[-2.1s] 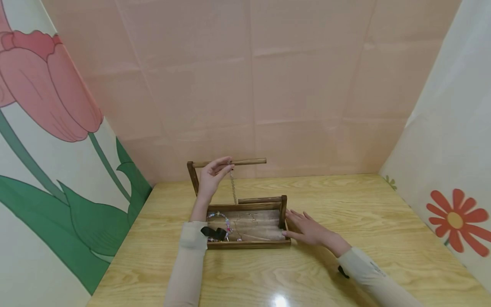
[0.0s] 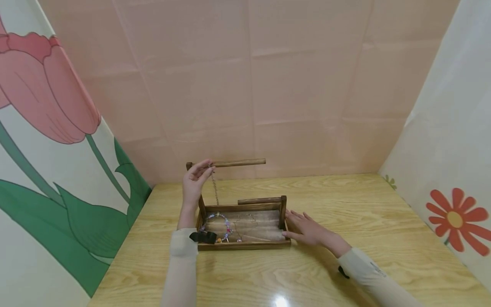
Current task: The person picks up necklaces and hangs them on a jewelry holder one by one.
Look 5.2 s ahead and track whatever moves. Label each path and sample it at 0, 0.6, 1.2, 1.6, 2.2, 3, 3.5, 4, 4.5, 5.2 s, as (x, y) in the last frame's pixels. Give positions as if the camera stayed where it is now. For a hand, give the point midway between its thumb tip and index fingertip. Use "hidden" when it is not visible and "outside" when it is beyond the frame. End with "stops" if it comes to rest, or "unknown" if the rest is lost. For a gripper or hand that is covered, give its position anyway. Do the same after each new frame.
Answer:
left hand: (219, 166) (215, 167) (213, 171) (213, 171) (212, 174) (212, 181) (217, 184) (223, 187) (226, 189) (233, 195)

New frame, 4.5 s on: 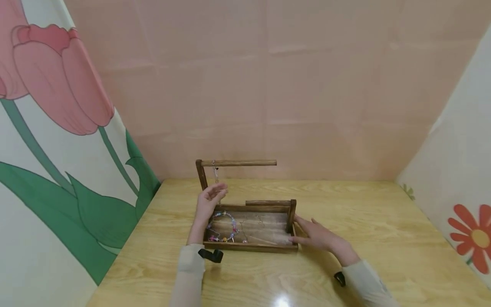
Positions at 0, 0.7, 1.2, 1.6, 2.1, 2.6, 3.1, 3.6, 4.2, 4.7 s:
left hand: (233, 188) (241, 195) (243, 200) (247, 206) (248, 211) (248, 216) (252, 219) stops

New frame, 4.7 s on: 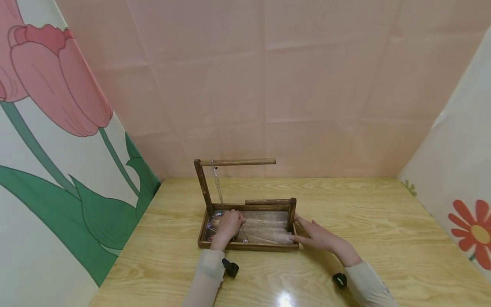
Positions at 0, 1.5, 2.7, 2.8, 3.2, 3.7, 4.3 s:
left hand: (253, 221) (252, 217) (256, 214) (256, 213) (256, 212) (255, 211) (253, 209)

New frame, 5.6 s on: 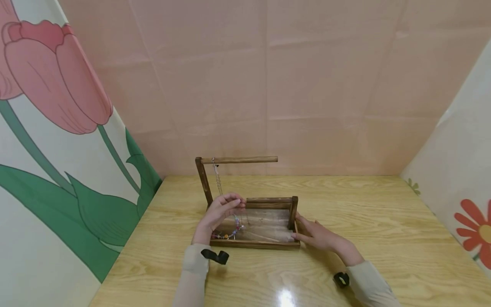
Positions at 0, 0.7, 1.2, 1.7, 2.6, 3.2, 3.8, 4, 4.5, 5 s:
thin gold necklace with pearl pendant: (245, 217) (243, 216) (242, 214) (239, 212) (236, 210) (235, 206) (236, 204) (236, 203) (238, 200) (241, 198)
left hand: (248, 202) (247, 199) (246, 197) (244, 196) (238, 191) (237, 188) (238, 185) (238, 183) (240, 180) (243, 177)

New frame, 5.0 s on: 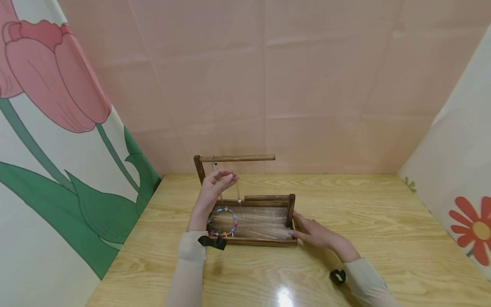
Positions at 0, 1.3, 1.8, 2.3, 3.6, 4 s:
thin gold necklace with pearl pendant: (239, 196) (247, 193) (249, 191) (251, 188) (261, 183) (264, 181)
left hand: (241, 176) (252, 171) (255, 170) (257, 167) (267, 159) (271, 157)

